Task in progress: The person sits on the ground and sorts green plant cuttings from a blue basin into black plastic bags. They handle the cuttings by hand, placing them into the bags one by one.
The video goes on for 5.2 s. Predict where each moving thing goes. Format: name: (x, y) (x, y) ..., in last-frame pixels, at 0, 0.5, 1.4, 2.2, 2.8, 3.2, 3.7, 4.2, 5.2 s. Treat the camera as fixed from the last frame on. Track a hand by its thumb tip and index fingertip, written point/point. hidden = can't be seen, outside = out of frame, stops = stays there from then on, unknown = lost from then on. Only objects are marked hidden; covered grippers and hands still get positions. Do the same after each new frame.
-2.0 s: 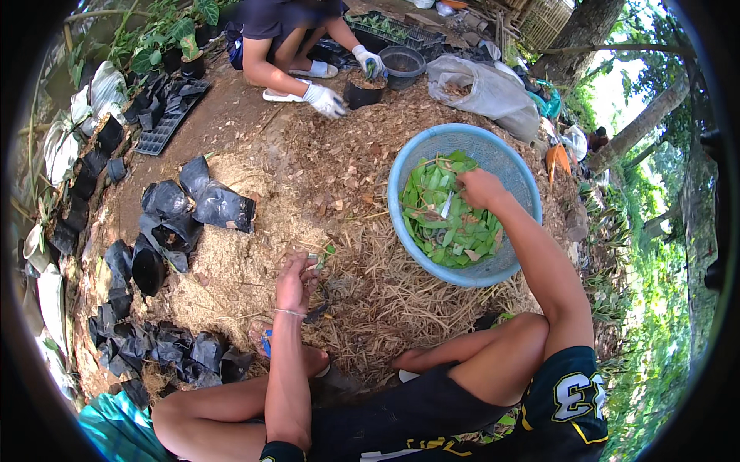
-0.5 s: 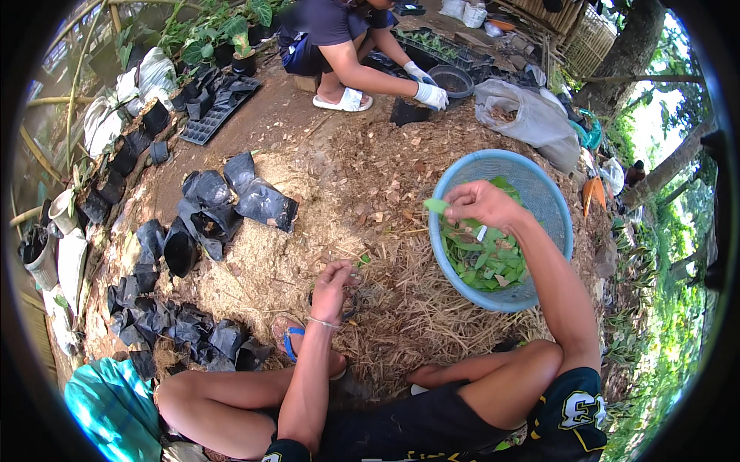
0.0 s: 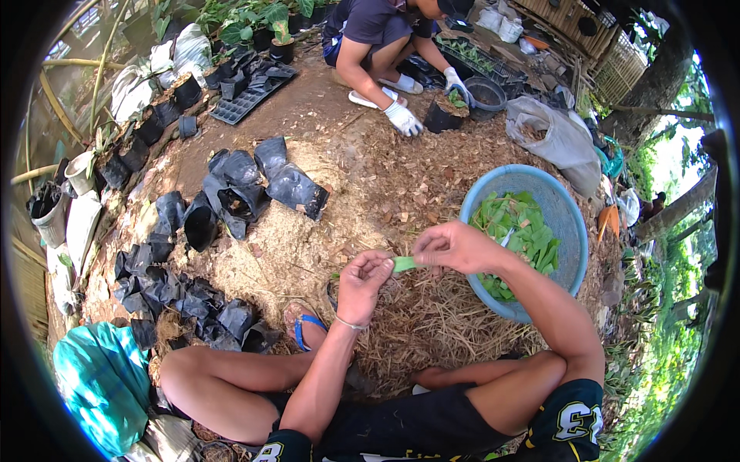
green leaf cutting: (404, 264) (398, 244) (359, 266) (331, 287) (331, 288) (331, 288) hidden hidden hidden
left hand: (389, 262)/(387, 254) (371, 255)/(367, 248) (332, 288)/(321, 288) (331, 295)/(329, 297) stops
right hand: (420, 262)/(420, 253) (418, 253)/(415, 239) (371, 261)/(365, 256) (345, 283)/(337, 285) (340, 282)/(337, 285) (341, 290)/(340, 289) stops

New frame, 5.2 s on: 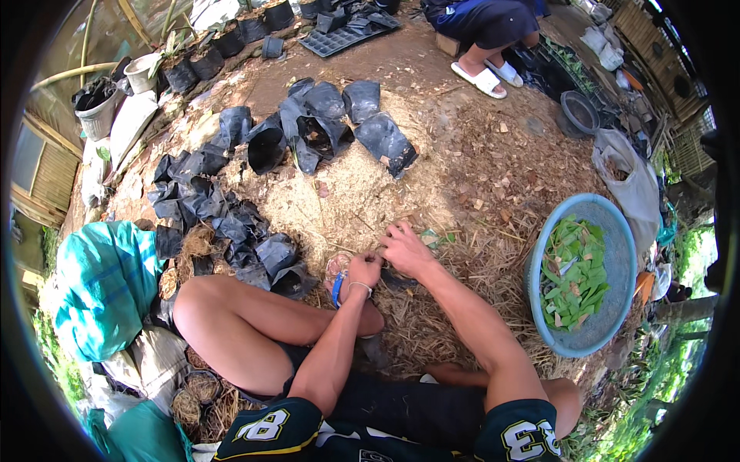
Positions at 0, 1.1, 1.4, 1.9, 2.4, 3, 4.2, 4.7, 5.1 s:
left hand: (379, 256)/(378, 258) (376, 255)/(373, 260) (377, 256)/(374, 261) (375, 255)/(371, 260) (373, 254)/(372, 258) (376, 255)/(374, 259) (354, 193)/(348, 186) unknown
right hand: (391, 255)/(389, 253) (396, 274)/(396, 268) (393, 270)/(393, 267) (396, 266)/(397, 261) (398, 265)/(397, 249) (396, 268)/(397, 270) (400, 245)/(399, 242) (510, 220)/(515, 217) (571, 236)/(573, 234)

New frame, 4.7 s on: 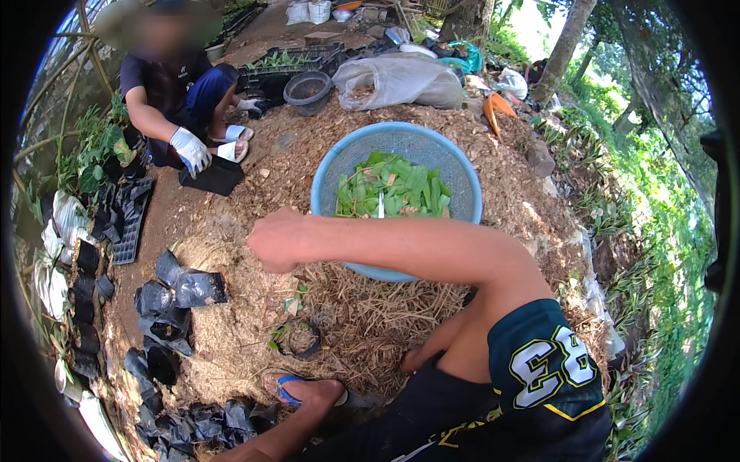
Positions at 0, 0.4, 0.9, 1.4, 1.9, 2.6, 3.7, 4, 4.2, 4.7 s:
green leaf cutting: hidden hidden hidden hidden hidden hidden (309, 266) (302, 286) (293, 302) (293, 332)
right hand: (280, 262)/(285, 252) (359, 193)/(363, 186) (374, 185)/(374, 178) (362, 177)/(367, 172) (383, 182)/(390, 182) (412, 191)/(412, 173) (306, 250)/(296, 245) (298, 288)/(288, 280) (297, 297)/(290, 288) (298, 325)/(292, 322)

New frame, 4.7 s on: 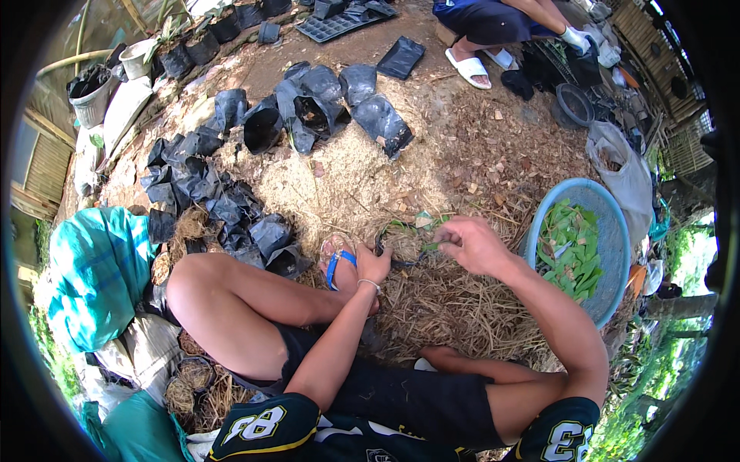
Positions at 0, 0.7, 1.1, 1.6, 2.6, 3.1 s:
green leaf cutting: (431, 247) (443, 247) (444, 253) (439, 251) (414, 225) hidden
left hand: (387, 246)/(369, 248) (386, 249)/(377, 238) (380, 244)/(381, 227) (388, 239)/(384, 223) (391, 237)/(388, 231) (391, 234)/(387, 232)
right hand: (442, 248)/(440, 240) (454, 247)/(456, 242) (452, 254)/(455, 250) (447, 252)/(450, 245) (427, 223)/(424, 220) (417, 224)/(408, 222)

